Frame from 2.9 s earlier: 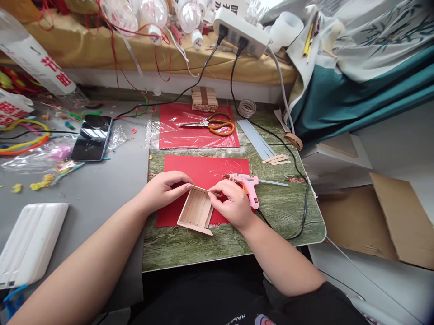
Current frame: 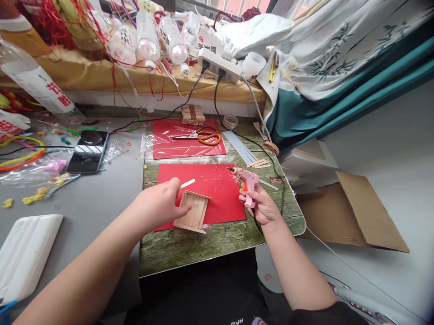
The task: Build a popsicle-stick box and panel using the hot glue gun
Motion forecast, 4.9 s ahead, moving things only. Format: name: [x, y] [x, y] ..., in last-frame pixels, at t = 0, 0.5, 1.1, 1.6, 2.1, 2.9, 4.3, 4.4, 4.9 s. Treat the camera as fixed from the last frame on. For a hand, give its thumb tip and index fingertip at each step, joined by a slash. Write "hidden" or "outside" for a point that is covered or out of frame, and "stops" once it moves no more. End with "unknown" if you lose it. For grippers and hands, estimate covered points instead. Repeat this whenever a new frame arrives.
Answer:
pink hot glue gun: [248, 179] [241, 182] [227, 191] [225, 186] [219, 189] stops
popsicle-stick box: [192, 212] [189, 213] [175, 206] stops
single popsicle stick: [186, 184] [197, 189] [182, 181] [184, 184] [184, 183] stops
left hand: [187, 204]/[174, 197] [178, 200]/[181, 199] [176, 190]/[172, 187] stops
right hand: [246, 191]/[248, 181] [238, 192]/[234, 180] [221, 199]/[224, 194] [216, 194]/[213, 194] [208, 197]/[209, 198] [206, 197]/[205, 192] stops

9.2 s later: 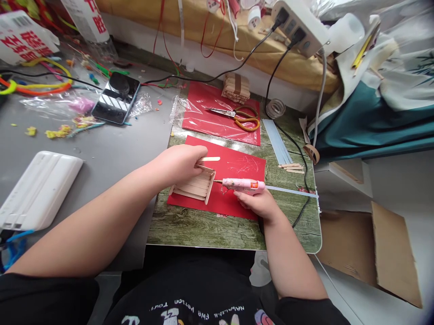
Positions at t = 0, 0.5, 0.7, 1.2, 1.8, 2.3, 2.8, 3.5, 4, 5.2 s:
right hand: [234, 193]/[226, 183] [234, 194]/[227, 185] [233, 195]/[226, 185] [233, 196]/[225, 187] [232, 196]/[225, 185] [233, 195]/[226, 185] [233, 197]/[226, 189] [234, 200]/[225, 191] stops

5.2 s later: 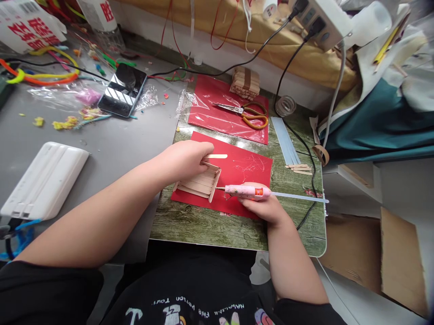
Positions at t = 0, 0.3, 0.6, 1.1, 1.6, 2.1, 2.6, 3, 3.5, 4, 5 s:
pink hot glue gun: [251, 192] [251, 194] [250, 196] [249, 197] [248, 199] [248, 199] [248, 198] [248, 200] [255, 179] stops
right hand: [238, 200]/[231, 192] [238, 203]/[231, 196] [237, 204]/[229, 196] [238, 206]/[234, 204] [236, 208]/[242, 210] [236, 207]/[240, 209] [238, 208]/[231, 204] [236, 209]/[238, 210] [242, 186]/[238, 174] [241, 185]/[234, 174] [240, 185]/[234, 174]

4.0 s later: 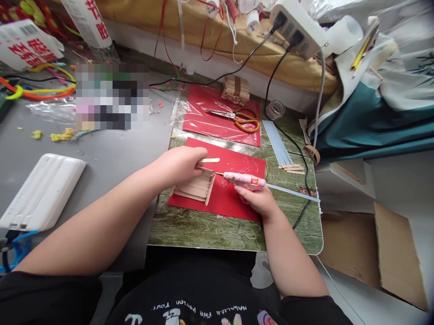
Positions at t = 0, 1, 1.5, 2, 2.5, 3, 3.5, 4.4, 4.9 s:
pink hot glue gun: [248, 181] [249, 181] [250, 183] [259, 177] [265, 187] [268, 184] stops
popsicle-stick box: [195, 185] [194, 186] [194, 186] [194, 186] [190, 190] [190, 190] [190, 190] [190, 190] [184, 188]
single popsicle stick: [209, 161] [210, 161] [210, 161] [210, 161] [198, 140] [211, 153] [216, 181] [215, 190] [210, 190]
left hand: [199, 169]/[198, 166] [199, 170]/[197, 166] [198, 170]/[198, 166] [198, 170]/[197, 166] [199, 146]/[193, 153] [213, 163]/[214, 157] [218, 181]/[213, 181] [210, 166]/[210, 163] [209, 170]/[205, 173]
right hand: [235, 187]/[228, 176] [234, 188]/[228, 177] [235, 189]/[229, 178] [248, 186]/[244, 178] [264, 195]/[262, 190] [272, 188]/[274, 198] [200, 213]/[230, 139] [208, 210]/[221, 168] [206, 211]/[216, 170]

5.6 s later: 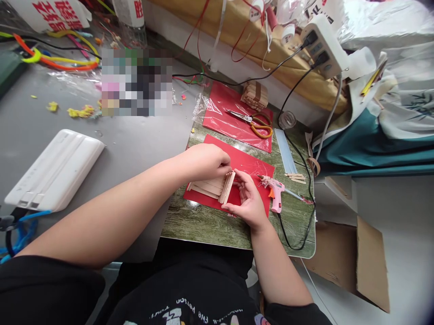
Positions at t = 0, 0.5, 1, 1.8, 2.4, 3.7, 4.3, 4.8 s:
popsicle-stick box: [210, 185] [209, 186] [208, 186] [209, 186] [210, 186] [217, 186] [233, 185] [236, 185]
single popsicle stick: [229, 189] [228, 188] [228, 188] [228, 187] [228, 188] [231, 187] [238, 186] [240, 186]
right hand: [222, 208]/[235, 170] [221, 206]/[235, 170] [221, 206]/[235, 170] [222, 207]/[234, 169] [222, 206]/[235, 170] [228, 206]/[236, 176] [237, 201]/[237, 175] [238, 201]/[238, 174]

